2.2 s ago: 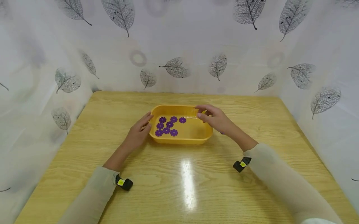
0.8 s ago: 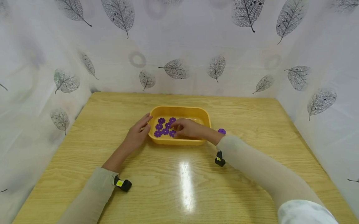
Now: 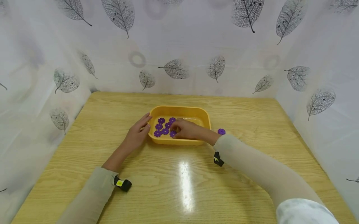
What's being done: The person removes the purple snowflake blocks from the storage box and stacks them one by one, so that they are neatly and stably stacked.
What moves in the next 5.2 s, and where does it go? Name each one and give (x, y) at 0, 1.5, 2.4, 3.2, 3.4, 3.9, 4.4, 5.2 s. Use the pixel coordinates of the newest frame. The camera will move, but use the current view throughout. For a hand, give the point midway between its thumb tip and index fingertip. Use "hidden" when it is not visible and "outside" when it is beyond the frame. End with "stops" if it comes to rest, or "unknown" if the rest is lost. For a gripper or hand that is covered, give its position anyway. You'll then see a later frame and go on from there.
purple snowflake block: (173, 134) (173, 132) (173, 125) (181, 124) (182, 124) (189, 122) (199, 119) (218, 120)
right hand: (171, 135) (171, 134) (171, 127) (178, 125) (180, 124) (186, 123) (197, 120) (216, 120)

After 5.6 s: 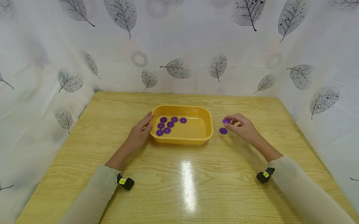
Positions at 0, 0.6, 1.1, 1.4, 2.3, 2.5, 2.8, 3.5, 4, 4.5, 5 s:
purple snowflake block: (227, 121) (226, 127) (225, 129) stops
right hand: (225, 122) (224, 128) (223, 129) (223, 130) (222, 130) (222, 130) (223, 130) (225, 116) (207, 111) (191, 112) (185, 113)

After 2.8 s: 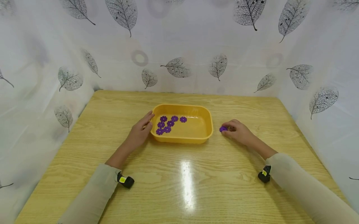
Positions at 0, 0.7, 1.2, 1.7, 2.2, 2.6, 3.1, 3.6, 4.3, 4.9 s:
right hand: (222, 129) (225, 115) (208, 110) (191, 111) (185, 113) (183, 116) (183, 119) (182, 123) stops

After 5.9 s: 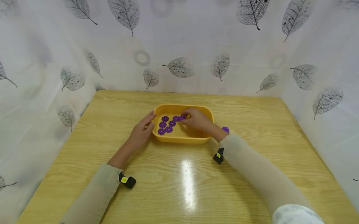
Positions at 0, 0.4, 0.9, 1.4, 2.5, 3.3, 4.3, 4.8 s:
purple snowflake block: (182, 118) (181, 114) (192, 107) (216, 109) (227, 126) (226, 129) stops
right hand: (181, 119) (180, 116) (191, 108) (215, 109) (227, 127) (226, 129) (226, 130) (229, 125)

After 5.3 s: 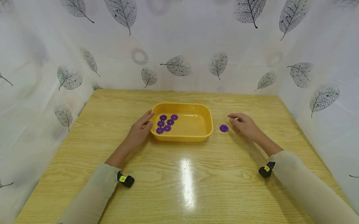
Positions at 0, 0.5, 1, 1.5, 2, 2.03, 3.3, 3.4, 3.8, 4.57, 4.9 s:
right hand: (229, 117) (221, 109) (205, 107) (187, 112) (173, 120) (173, 120) (166, 130) stops

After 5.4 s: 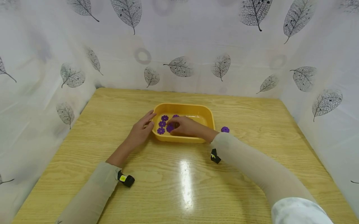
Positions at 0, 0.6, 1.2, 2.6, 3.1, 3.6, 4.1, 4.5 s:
purple snowflake block: (170, 128) (171, 125) (176, 119) (204, 114) (215, 116) (226, 120) (227, 126) (226, 128)
right hand: (167, 129) (169, 126) (174, 120) (203, 115) (214, 116) (225, 121) (226, 126) (226, 128)

